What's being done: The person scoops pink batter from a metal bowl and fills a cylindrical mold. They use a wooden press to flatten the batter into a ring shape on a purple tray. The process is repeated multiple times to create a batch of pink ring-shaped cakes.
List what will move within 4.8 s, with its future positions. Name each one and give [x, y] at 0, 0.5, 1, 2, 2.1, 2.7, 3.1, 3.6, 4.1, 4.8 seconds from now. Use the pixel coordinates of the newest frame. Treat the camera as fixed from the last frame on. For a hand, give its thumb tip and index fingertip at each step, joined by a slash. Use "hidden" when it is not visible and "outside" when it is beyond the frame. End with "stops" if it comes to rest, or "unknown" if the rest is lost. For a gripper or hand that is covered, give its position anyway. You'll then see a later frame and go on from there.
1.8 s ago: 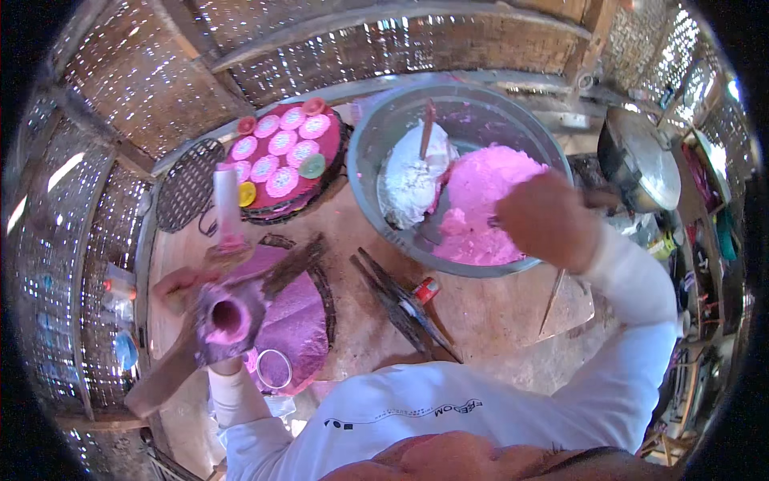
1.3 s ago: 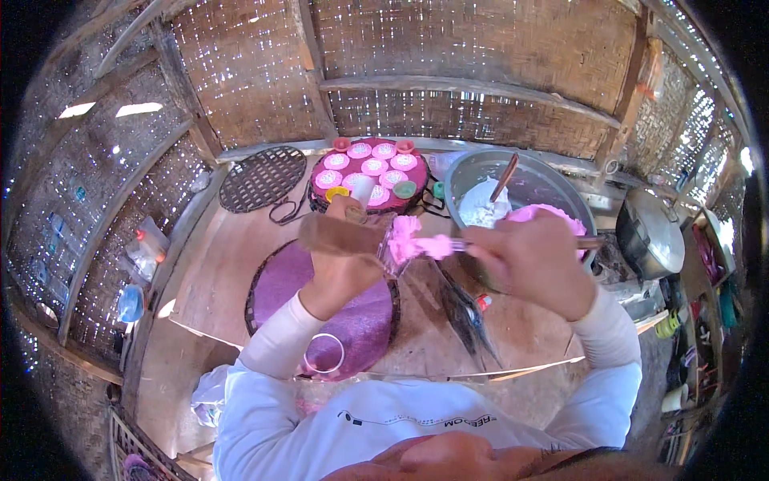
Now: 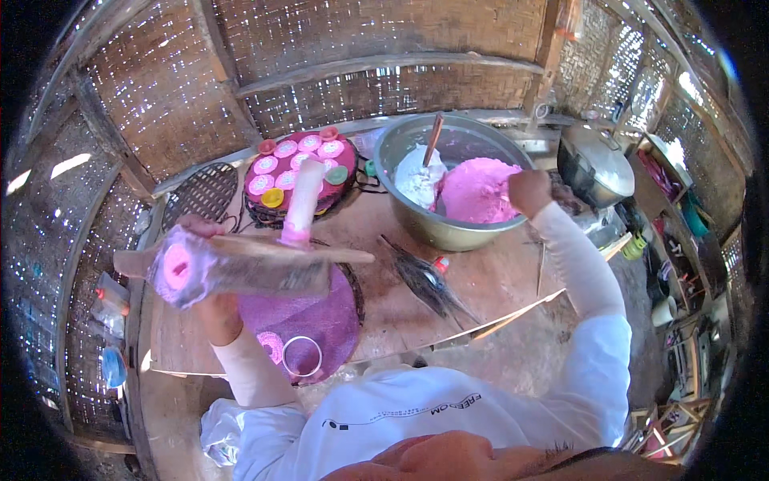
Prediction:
wooden press mold with brass cylinder: [183, 267] [202, 284] [257, 332] [318, 343] [295, 337] [344, 241] [351, 254] [244, 321] [239, 349] [256, 348]
wooden press plunger with white piston: [294, 240] [303, 323] [342, 278] [316, 322] [311, 312] [380, 232] [381, 250] [262, 301] [242, 322] [257, 324]
left hand: [218, 248]/[201, 226] [210, 297]/[216, 268] [287, 327]/[265, 315] [329, 355]/[316, 344] [307, 346]/[291, 331] [286, 380]/[271, 376] [247, 362]/[230, 348] [162, 292]/[170, 265] [166, 335]/[168, 319] [190, 333]/[195, 332]
right hand: [518, 186]/[521, 189] [343, 270]/[285, 332] [326, 297]/[326, 226] [324, 367]/[308, 291] [340, 357]/[321, 341] [381, 293]/[361, 279] [389, 307]/[380, 293] [314, 336]/[305, 320] [266, 307]/[284, 326] [276, 309]/[304, 331]

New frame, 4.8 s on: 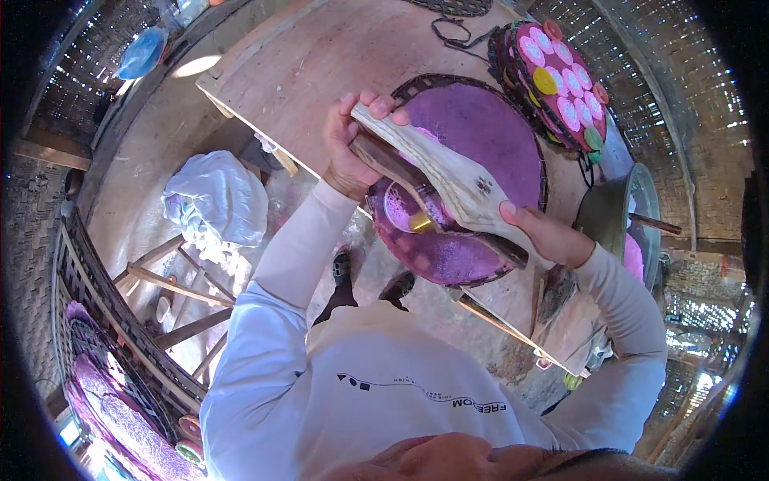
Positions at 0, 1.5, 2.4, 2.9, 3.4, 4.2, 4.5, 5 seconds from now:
wooden press mold with brass cylinder: [433, 209] [349, 172] [332, 177] [350, 179] [518, 239] [463, 252] [483, 253] [450, 251]
wooden press plunger with white piston: [469, 192] [365, 118] [334, 126] [358, 125] [567, 243] [490, 245] [507, 240] [470, 237]
white shaping ring: [408, 207] [408, 207] [411, 206] [460, 245] [453, 250] stops
left hand: [343, 96]/[359, 105] [400, 181]/[391, 147] [367, 188]/[357, 159] [395, 194]/[384, 158] [510, 220]/[544, 134] [399, 121]/[403, 153] [419, 131]/[414, 160] [377, 128]/[373, 159]
right hand: [502, 201]/[479, 236] [449, 240]/[446, 212] [402, 234]/[426, 178] [447, 264]/[485, 211] [575, 298]/[526, 274] [498, 261]/[502, 286] [520, 262]/[522, 276] [483, 265]/[501, 271]

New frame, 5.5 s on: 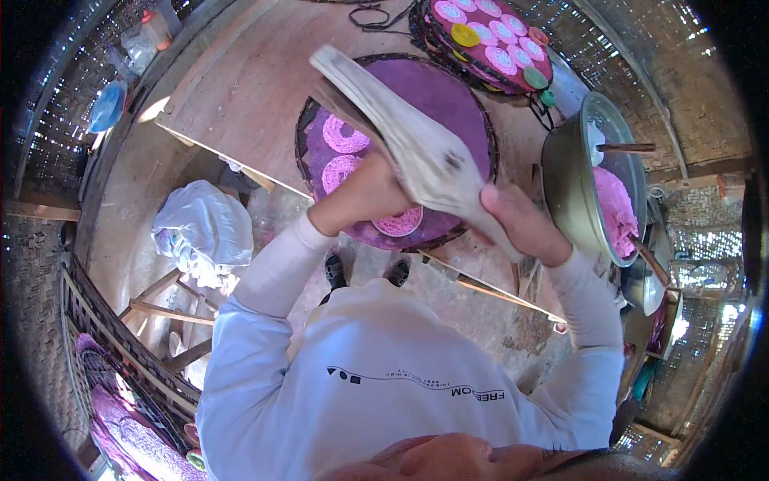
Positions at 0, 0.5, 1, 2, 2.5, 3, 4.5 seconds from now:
wooden press mold with brass cylinder: [394, 171] [269, 169] [257, 178] [231, 184] [347, 198] [506, 212] [503, 193]
wooden press plunger with white piston: [439, 166] [256, 135] [243, 148] [214, 165] [368, 167] [567, 243] [555, 111]
white shaping ring: [396, 214] [396, 211] [447, 198] [403, 213] stops
round woven tray with purple liner: [396, 150] [396, 150] [396, 150] [404, 168] [414, 156] stops
left hand: [426, 196]/[428, 154] [302, 160]/[290, 145] [286, 165]/[277, 154] [251, 175]/[244, 170] [360, 174]/[373, 146] [506, 241]/[527, 200] [533, 134]/[521, 92]
right hand: [481, 190]/[466, 219] [394, 243]/[404, 177] [441, 220]/[460, 161] [489, 210]/[483, 199] [533, 250]/[548, 222] [642, 135]/[629, 116] [640, 249]/[637, 249]

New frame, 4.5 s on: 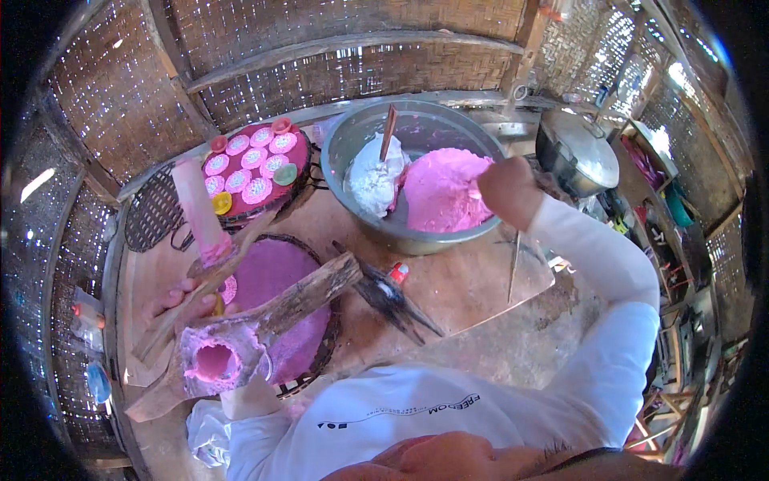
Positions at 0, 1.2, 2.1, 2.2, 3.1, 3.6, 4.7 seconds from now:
wooden press mold with brass cylinder: [219, 355] [257, 303] [274, 266] [251, 255] [140, 287] [150, 353] [273, 381]
wooden press plunger with white piston: [216, 262] [232, 250] [216, 222] [210, 223] [221, 265] [241, 365] [259, 369]
wooden-handled pink batter spatula: [481, 189] [505, 217] [322, 350] [305, 347] [504, 203] stops
left hand: [207, 304]/[177, 296] [237, 275]/[235, 262] [271, 248]/[250, 229] [257, 243]/[240, 233] [173, 270]/[157, 248] [162, 380]/[159, 350] [291, 390]/[268, 359]
right hand: [492, 188]/[492, 191] [498, 223]/[489, 215] [356, 319]/[324, 293] [383, 322]/[356, 296] [497, 190]/[500, 194] [291, 312]/[241, 359] [280, 413]/[240, 337]

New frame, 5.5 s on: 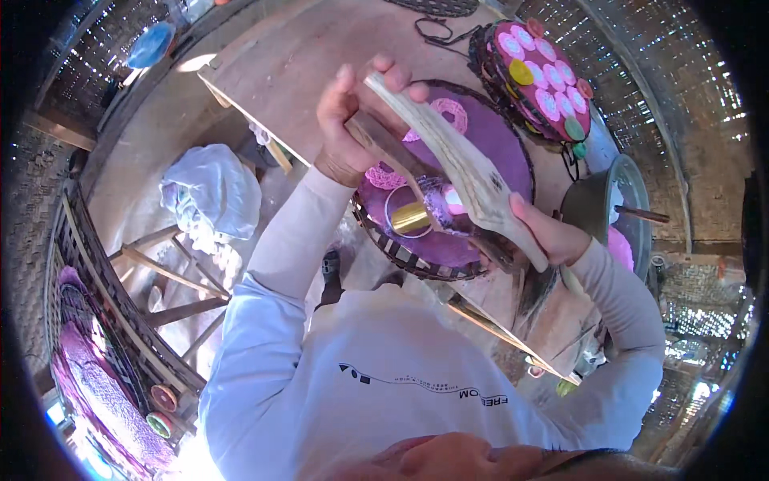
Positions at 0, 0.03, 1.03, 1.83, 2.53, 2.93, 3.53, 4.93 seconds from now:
wooden press mold with brass cylinder: [430, 208] [428, 208] [429, 201] [446, 191] [336, 166] [326, 151] [455, 110] [454, 150]
wooden press plunger with white piston: [483, 192] [476, 191] [462, 193] [483, 188] [331, 122] [323, 107] [509, 119] [476, 137]
white shaping ring: [410, 212] [410, 212] [410, 212] [410, 212] [411, 212] [435, 176] [432, 165] [432, 165]
left hand: [320, 66]/[380, 58] [324, 73]/[372, 70] [348, 101]/[355, 121] [365, 110]/[423, 91] [371, 173]/[361, 145] [358, 164]/[352, 138] [463, 143]/[464, 105] [389, 52]/[382, 76]
right hand: [507, 193]/[469, 218] [502, 193]/[467, 219] [487, 207]/[498, 243] [504, 206]/[497, 234] [406, 241]/[420, 186] [425, 200]/[464, 144] [526, 184]/[493, 173] [492, 157]/[510, 184]

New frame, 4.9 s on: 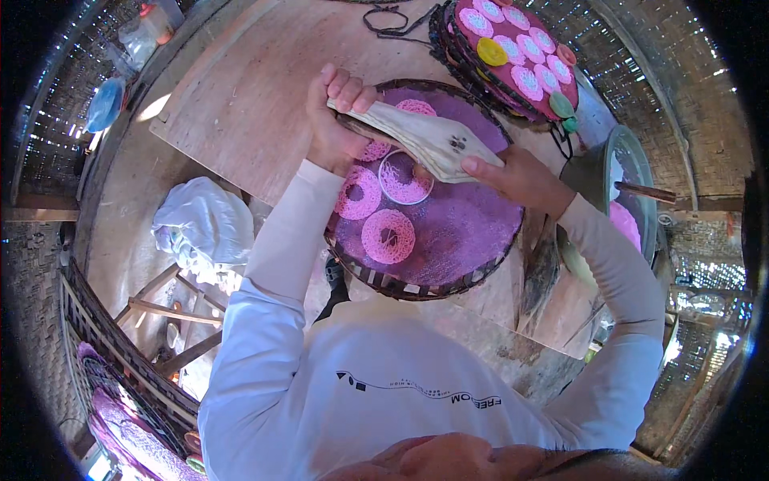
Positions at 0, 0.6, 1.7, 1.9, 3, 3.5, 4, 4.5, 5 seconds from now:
wooden press mold with brass cylinder: [423, 166] [409, 190] [224, 211] [226, 207] [428, 285] [494, 321] [547, 331] [538, 243] [615, 209]
wooden press plunger with white piston: [447, 146] [431, 167] [198, 180] [202, 176] [522, 345] [610, 408] [635, 279] [614, 156] [629, 153]
wooden-handled pink batter spatula: [648, 319] [648, 319] [648, 319] [648, 319] [648, 319] [648, 319] [648, 319] [644, 290] [648, 316]
white shaping ring: [406, 177] [406, 177] [406, 176] [408, 176] hidden hidden hidden [459, 225] [459, 225]
left hand: [328, 67]/[326, 98] [298, 88]/[316, 114] [255, 180]/[250, 179] [258, 181]/[250, 177] [478, 302]/[495, 248] [482, 329]/[502, 314] [556, 333]/[587, 303] [578, 163]/[598, 142] [635, 186]/[622, 128]
right hand: [468, 166]/[496, 184] [455, 188]/[490, 208] [404, 199]/[415, 139] [405, 199]/[418, 137] [695, 199]/[652, 172] [624, 363]/[684, 349] [683, 297]/[684, 293] [636, 291]/[633, 292] [646, 327]/[643, 322]

